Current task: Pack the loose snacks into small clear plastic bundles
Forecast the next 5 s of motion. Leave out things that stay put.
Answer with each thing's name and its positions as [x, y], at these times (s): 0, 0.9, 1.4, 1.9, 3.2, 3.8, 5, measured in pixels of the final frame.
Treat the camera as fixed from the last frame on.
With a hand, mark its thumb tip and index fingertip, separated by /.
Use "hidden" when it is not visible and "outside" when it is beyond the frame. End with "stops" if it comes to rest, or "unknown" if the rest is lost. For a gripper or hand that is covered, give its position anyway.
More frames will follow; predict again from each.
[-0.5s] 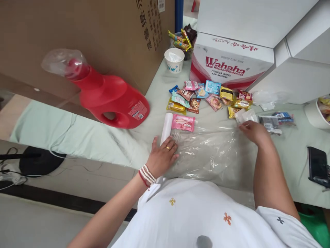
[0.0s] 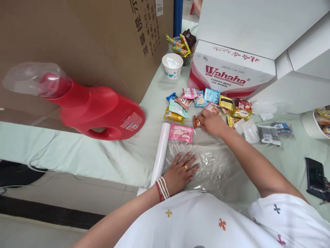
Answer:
roll of plastic wrap: [160, 155] [160, 155] [161, 158] [113, 160] [148, 166] stops
clear plastic wrap sheet: [209, 167] [208, 174] [208, 174] [202, 167] [206, 177] [218, 174] [221, 167]
brown and red snack packet: [198, 121] [212, 152] [209, 161] stops
left hand: [193, 177]/[200, 166] [194, 178]/[200, 167] [169, 154]/[158, 147] [139, 161]/[126, 159] [162, 169]/[179, 160] [202, 184]/[219, 192] [183, 161]/[185, 158]
right hand: [201, 124]/[198, 120] [213, 158]/[210, 145] [193, 164]/[191, 148] [191, 164]/[189, 150] [219, 188]/[214, 174] [234, 186]/[229, 186] [236, 160]/[231, 159]

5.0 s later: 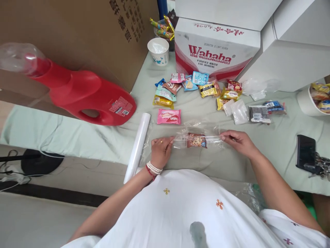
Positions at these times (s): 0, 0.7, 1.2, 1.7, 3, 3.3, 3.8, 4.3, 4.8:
clear plastic wrap sheet: [197, 138] [197, 139] [199, 137] [195, 140] [192, 134] [251, 132] [276, 115] stops
brown and red snack packet: [196, 141] [197, 141] [196, 139] [191, 139] [192, 134] [251, 132] [276, 115] stops
white paper cup: [158, 51] [158, 51] [158, 51] [158, 51] [158, 51] [158, 51] [158, 51] [158, 51] [164, 62]
crumpled plastic wad: [158, 47] [158, 47] [158, 47] [158, 47] [158, 47] [158, 47] [158, 47] [158, 47] [164, 60]
small clear plastic piece: [240, 112] [240, 112] [240, 112] [240, 112] [240, 112] [240, 112] [240, 112] [233, 116] [228, 134]
left hand: [172, 141]/[174, 140] [181, 148]/[187, 141] [186, 140]/[189, 133] [164, 130]/[168, 126] [190, 129]/[191, 136] [192, 137]/[191, 136] [132, 142]/[133, 138] [162, 68]/[161, 70] [161, 77]/[165, 80]
right hand: [221, 137]/[218, 138] [180, 126]/[179, 127] [193, 124]/[192, 125] [195, 149]/[183, 144] [192, 148]/[193, 136] [261, 135]/[257, 133] [279, 107]/[280, 107] [231, 126]/[228, 123] [238, 119]/[237, 108]

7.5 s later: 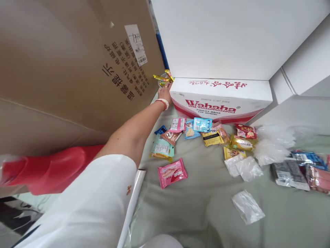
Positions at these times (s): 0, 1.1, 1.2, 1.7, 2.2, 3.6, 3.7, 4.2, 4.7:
clear plastic wrap sheet: [319, 179] [319, 179] [319, 179] [319, 179] [319, 179] [319, 179] [319, 179] [326, 181] outside
brown and red snack packet: [319, 179] [319, 179] [319, 179] [319, 179] [319, 179] [319, 179] [319, 179] [327, 181] outside
small clear plastic piece: [247, 207] [247, 207] [247, 207] [247, 207] [247, 207] [202, 194] [197, 202] [192, 214] [194, 218]
clear plastic tub: [166, 83] [232, 200] [272, 215] outside outside hidden hidden outside outside
yellow candy bar: hidden [147, 138] [147, 138] [160, 125] [175, 128] [165, 129] stops
mint green snack packet: [163, 147] [163, 147] [163, 147] [163, 147] [186, 159] [185, 162] stops
light brown snack packet: [171, 136] [171, 136] [171, 136] [171, 136] [187, 144] stops
left hand: [175, 93]/[174, 85] [195, 173]/[191, 174] unknown

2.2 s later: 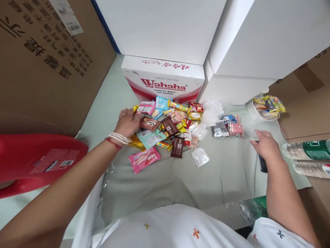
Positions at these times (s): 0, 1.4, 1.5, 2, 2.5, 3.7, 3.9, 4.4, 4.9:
clear plastic wrap sheet: [236, 129] [236, 129] [236, 129] [237, 129] [283, 122] hidden hidden hidden hidden
brown and red snack packet: [236, 129] [236, 129] [236, 129] [237, 129] [283, 122] [251, 128] [251, 128] hidden hidden
small clear plastic piece: [200, 157] [169, 160] [164, 166] [162, 177] [164, 178] [162, 177] [158, 177] [160, 176] [172, 167]
clear plastic tub: [264, 134] hidden hidden [257, 128] stops
wrapped blue snack bundle: [229, 119] [229, 119] [229, 119] [229, 119] [229, 119] [258, 123] [255, 123] hidden hidden
wrapped dark gray snack bundle: [220, 130] [220, 130] [220, 130] [220, 130] [220, 130] [220, 130] [220, 130] [248, 123] [260, 123]
yellow candy bar: [135, 109] [124, 114] stops
left hand: [144, 113]/[140, 115] [146, 164]/[147, 167] [144, 165]/[144, 169] [146, 173]/[145, 176] [149, 171]/[147, 174] [147, 171]/[146, 176] [142, 172]/[142, 177] [144, 175]/[144, 177] [158, 173]/[159, 174]
right hand: [253, 138]/[256, 133] [176, 168]/[179, 169] [189, 162]/[191, 162] [231, 125]/[237, 127] [269, 119]/[272, 120] [254, 124]/[264, 123] [254, 119]/[267, 115] [246, 126]/[256, 120] [207, 149]/[203, 144]

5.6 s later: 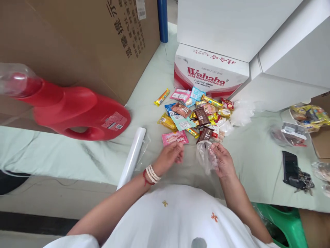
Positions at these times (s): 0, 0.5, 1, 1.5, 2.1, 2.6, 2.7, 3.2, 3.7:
small clear plastic piece: [206, 156] [202, 162] [192, 159] [188, 163] [187, 168] [204, 174] [209, 167] [198, 162] [205, 168]
left hand: [189, 147]/[185, 149] [195, 152]/[193, 156] [183, 149]/[181, 151] [182, 149]/[181, 155] [176, 150]/[180, 155] [189, 162]/[186, 164] [190, 164]/[188, 166] [187, 158]/[180, 147] [184, 148]/[182, 149]
right hand: [211, 146]/[212, 149] [231, 145]/[232, 147] [205, 153]/[205, 153] [189, 165]/[190, 167] [193, 166]/[194, 168] [226, 182]/[226, 180] [220, 174]/[221, 166] [203, 163]/[198, 158] [232, 164]/[229, 162]

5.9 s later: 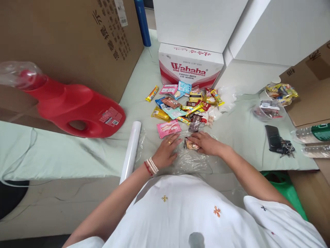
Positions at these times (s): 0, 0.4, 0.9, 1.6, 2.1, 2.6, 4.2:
small clear plastic piece: [193, 157] [194, 153] [191, 143] [190, 145] [202, 142] [191, 139] hidden
peach snack packet: [192, 143] [194, 144] [194, 144] [192, 143] [199, 143] [191, 140] hidden
left hand: [176, 155]/[184, 141] [176, 173]/[179, 171] [173, 140]/[168, 133] [169, 149]/[168, 149] [191, 143]/[195, 144] [187, 143]/[187, 134] [113, 153]/[108, 155]
right hand: [199, 150]/[189, 138] [215, 167]/[212, 167] [194, 128]/[192, 122] [196, 154]/[186, 150] [207, 144]/[209, 138] [190, 150]/[184, 143] [252, 112]/[250, 113]

